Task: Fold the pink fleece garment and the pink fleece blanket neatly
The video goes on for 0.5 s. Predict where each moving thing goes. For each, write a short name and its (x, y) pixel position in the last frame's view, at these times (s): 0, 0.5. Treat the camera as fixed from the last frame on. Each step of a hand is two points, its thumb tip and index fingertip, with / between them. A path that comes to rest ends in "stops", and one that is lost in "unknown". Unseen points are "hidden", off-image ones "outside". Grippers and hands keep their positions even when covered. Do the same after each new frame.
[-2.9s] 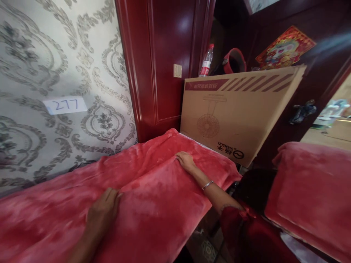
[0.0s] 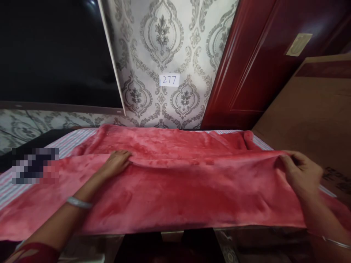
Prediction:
left hand: (129, 160)/(132, 159) (107, 151)/(105, 154)
right hand: (281, 156)/(279, 155) (280, 137)/(275, 134)

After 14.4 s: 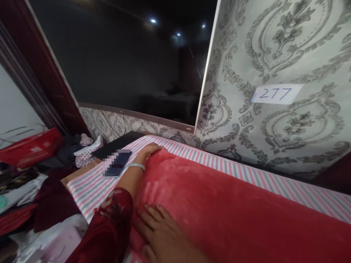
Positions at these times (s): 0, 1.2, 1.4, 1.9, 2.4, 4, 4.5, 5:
pink fleece blanket: (258, 223) (263, 235) (267, 243) (275, 255) (264, 251) (238, 231) outside outside
left hand: (163, 145)/(160, 146) (160, 153)/(155, 158) (154, 166)/(149, 167) (144, 174)/(137, 176) (127, 189)/(126, 190) unknown
right hand: (140, 251)/(132, 221) (139, 250)/(133, 223) (140, 250)/(133, 223) outside/(133, 232) outside/(131, 245) outside outside outside

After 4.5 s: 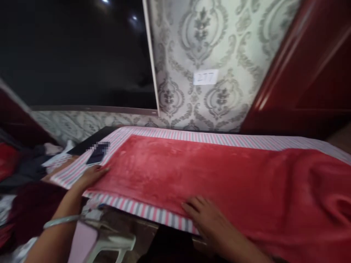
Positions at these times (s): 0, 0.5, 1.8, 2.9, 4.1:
pink fleece blanket: (225, 183) (212, 180) (163, 167) (237, 190) (178, 174)
right hand: (198, 225)/(180, 206) (179, 193)/(170, 194) (138, 141)/(137, 140) (205, 138)/(202, 139) (152, 137)/(152, 135)

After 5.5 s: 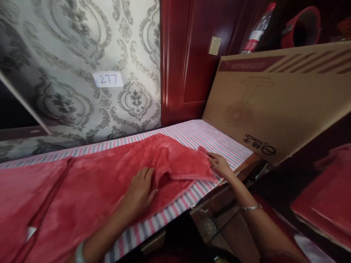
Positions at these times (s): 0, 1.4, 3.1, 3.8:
pink fleece blanket: (96, 194) (132, 180) (131, 170) (141, 168)
left hand: (153, 187)/(155, 170) (147, 106)/(140, 111) (181, 142)/(176, 146) (216, 159)/(222, 160)
right hand: (208, 159)/(204, 153) (197, 160)/(195, 150) (220, 147)/(217, 149) unknown

